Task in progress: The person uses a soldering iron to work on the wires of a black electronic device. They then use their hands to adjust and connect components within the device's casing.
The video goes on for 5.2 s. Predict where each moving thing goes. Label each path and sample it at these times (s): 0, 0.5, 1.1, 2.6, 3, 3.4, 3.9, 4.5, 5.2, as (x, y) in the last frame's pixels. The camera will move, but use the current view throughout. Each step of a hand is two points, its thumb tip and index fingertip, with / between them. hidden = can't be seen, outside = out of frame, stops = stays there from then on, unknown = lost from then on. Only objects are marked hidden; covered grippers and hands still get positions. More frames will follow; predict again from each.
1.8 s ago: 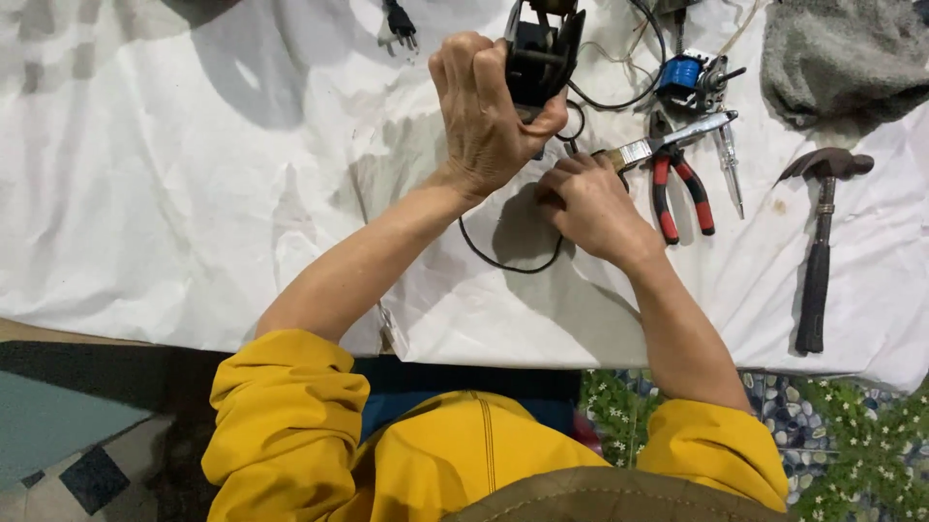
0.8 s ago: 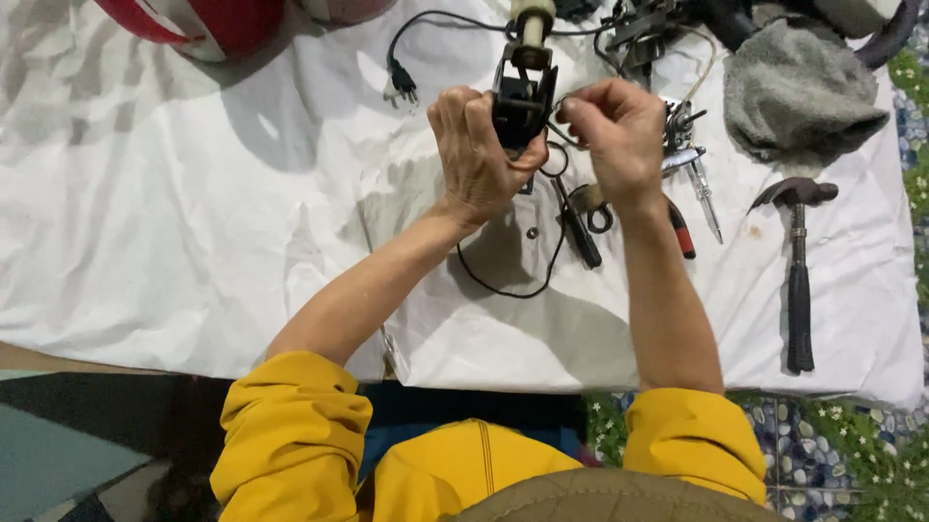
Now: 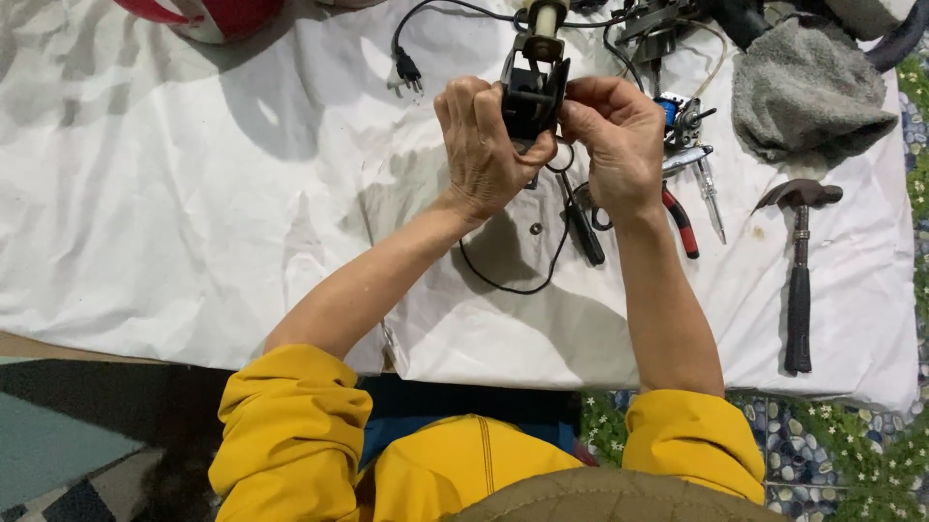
small metal nut: (536, 228) (536, 228) (536, 228) (573, 109) (566, 105) (567, 107) (565, 108) (565, 112) hidden
right hand: (567, 107)/(569, 90) (566, 107)/(564, 96) (553, 221)/(549, 210) (583, 116)/(582, 90) (563, 111)/(573, 90) (568, 99)/(567, 106) (563, 109)/(581, 79) (582, 107)/(563, 118) (605, 105)/(573, 87)

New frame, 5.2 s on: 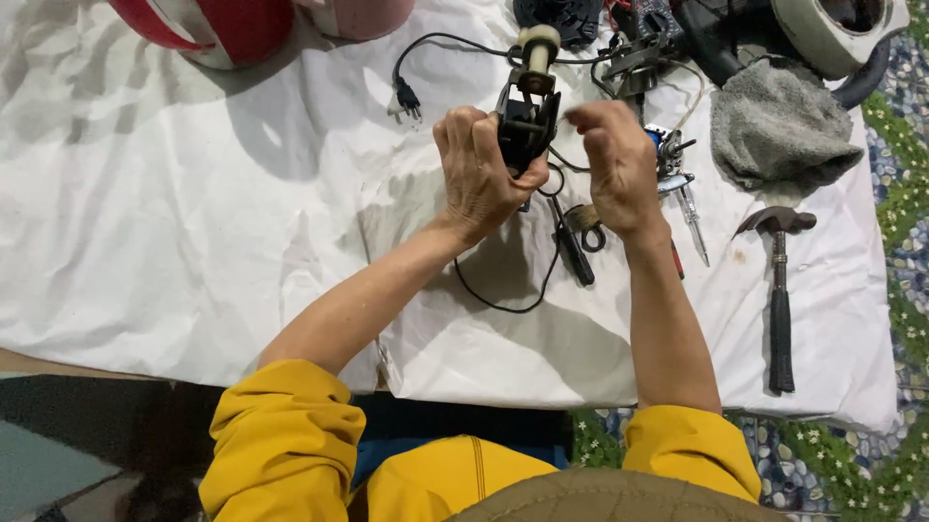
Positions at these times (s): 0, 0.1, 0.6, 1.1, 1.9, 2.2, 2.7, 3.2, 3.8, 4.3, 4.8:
left hand: (548, 146)/(501, 119) (543, 146)/(501, 118) (548, 145)/(502, 116) (539, 148)/(504, 114) (490, 127)/(490, 116) (494, 126)/(484, 121) (488, 128)/(486, 118) (492, 130)/(483, 123) (495, 130)/(485, 122) (497, 124)/(486, 123) (493, 137)/(487, 126)
right hand: (593, 131)/(562, 117) (590, 135)/(558, 115) (554, 132)/(554, 123) (567, 122)/(558, 119) (547, 140)/(549, 123) (553, 131)/(549, 128) (548, 137)/(549, 126) (555, 125)/(544, 135) (557, 125)/(545, 132) (556, 125)/(545, 142) (554, 133)/(549, 130)

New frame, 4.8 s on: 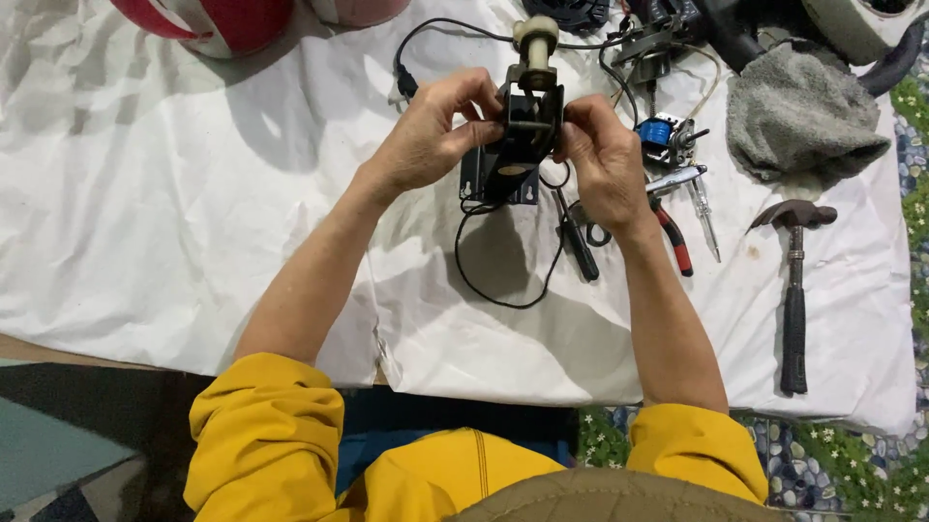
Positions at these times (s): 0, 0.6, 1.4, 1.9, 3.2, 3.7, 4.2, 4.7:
black fan mount bracket with power cord: (521, 136) (525, 136) (525, 136) (525, 136) (524, 135) (525, 135) (535, 140) (538, 159)
left hand: (499, 132)/(492, 121) (504, 130)/(494, 120) (503, 129)/(494, 120) (502, 129)/(494, 121) (503, 131)/(492, 122) (503, 128)/(496, 120) (509, 130)/(507, 121) (513, 147)/(516, 136)
right hand: (562, 128)/(556, 124) (565, 131)/(564, 119) (568, 116)/(555, 131) (566, 127)/(554, 130) (563, 123)/(557, 125) (569, 117)/(561, 140) (588, 137)/(588, 141) (585, 143)/(570, 139)

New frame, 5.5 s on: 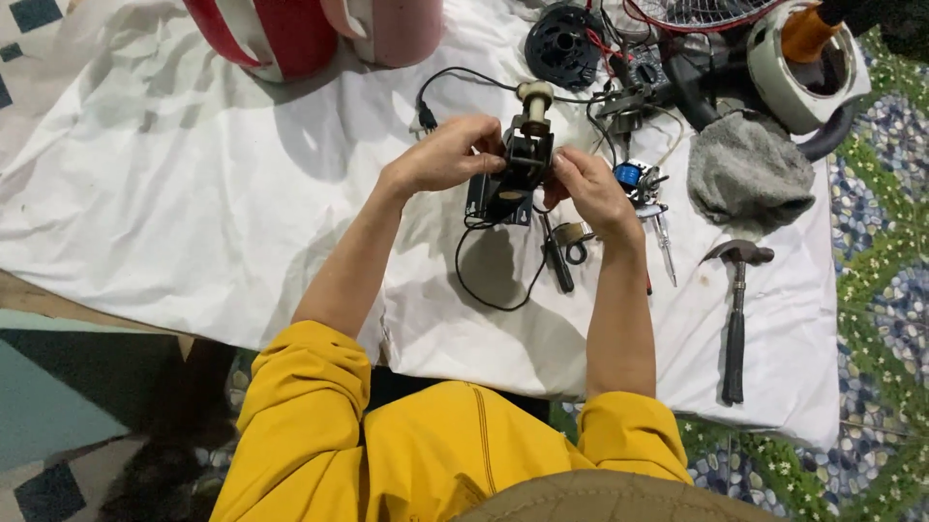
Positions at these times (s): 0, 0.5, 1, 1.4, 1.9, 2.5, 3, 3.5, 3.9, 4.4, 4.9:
left hand: (496, 163)/(496, 152) (498, 168)/(492, 146) (495, 156)/(497, 148) (476, 127)/(474, 174) (484, 169)/(491, 140) (495, 173)/(496, 137) (491, 154)/(490, 140) (493, 151)/(492, 146) (490, 168)/(487, 148) (491, 165)/(489, 145) (488, 200)/(481, 145)
right hand: (551, 151)/(543, 175) (547, 141)/(539, 177) (543, 136)/(536, 173) (541, 138)/(537, 172) (544, 143)/(541, 167) (545, 146)/(539, 180) (546, 148)/(542, 174) (544, 147)/(536, 182) (545, 150)/(537, 176) (545, 150)/(537, 177) (583, 148)/(564, 175)

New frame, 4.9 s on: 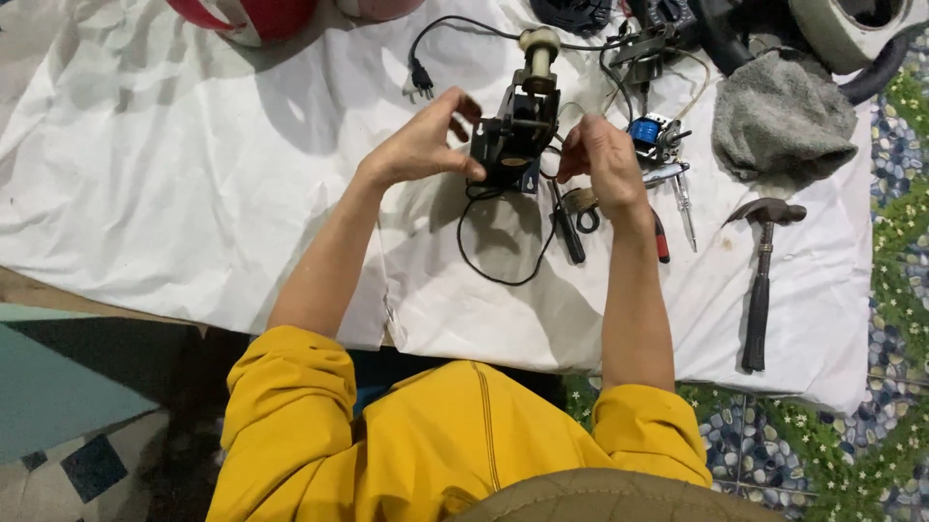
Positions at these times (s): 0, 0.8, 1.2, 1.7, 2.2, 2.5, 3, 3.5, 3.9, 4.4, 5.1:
left hand: (486, 181)/(477, 116) (501, 179)/(486, 171) (485, 177)/(475, 161) (464, 179)/(468, 161) (478, 169)/(482, 155) (479, 187)/(484, 162) (466, 123)/(464, 108) (487, 123)/(489, 126) (485, 135)/(492, 105) (491, 136)/(500, 102) (483, 133)/(497, 104)
right hand: (592, 115)/(571, 146) (504, 177)/(518, 197) (515, 176)/(527, 167) (547, 189)/(545, 166) (509, 155)/(534, 121) (510, 152)/(535, 124) (521, 158)/(539, 129) (515, 158)/(538, 136) stops

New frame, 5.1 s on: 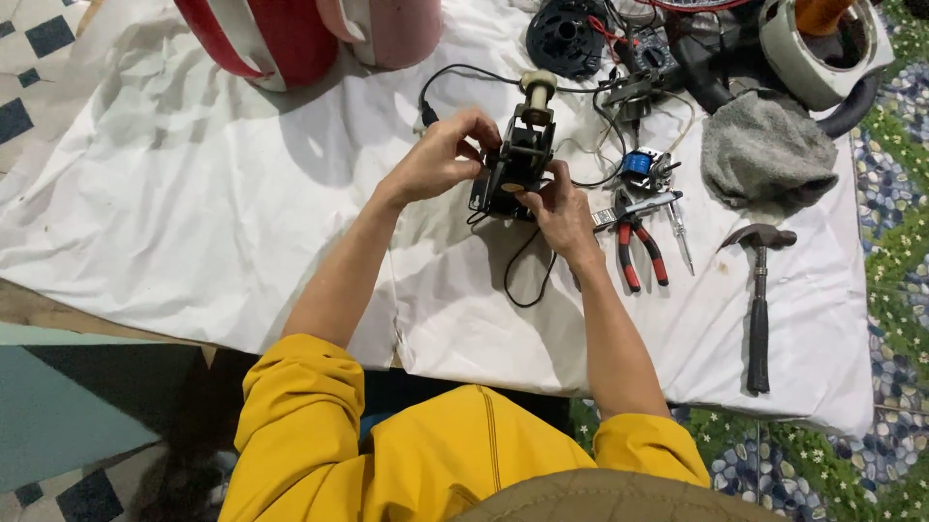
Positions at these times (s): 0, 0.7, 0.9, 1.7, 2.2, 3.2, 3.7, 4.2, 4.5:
left hand: (485, 167)/(497, 141) (496, 155)/(493, 143) (483, 123)/(486, 145) (493, 172)/(492, 147) (492, 171)/(493, 147) (491, 134)/(487, 137) (495, 151)/(494, 142) (481, 166)/(493, 140) (496, 164)/(488, 130)

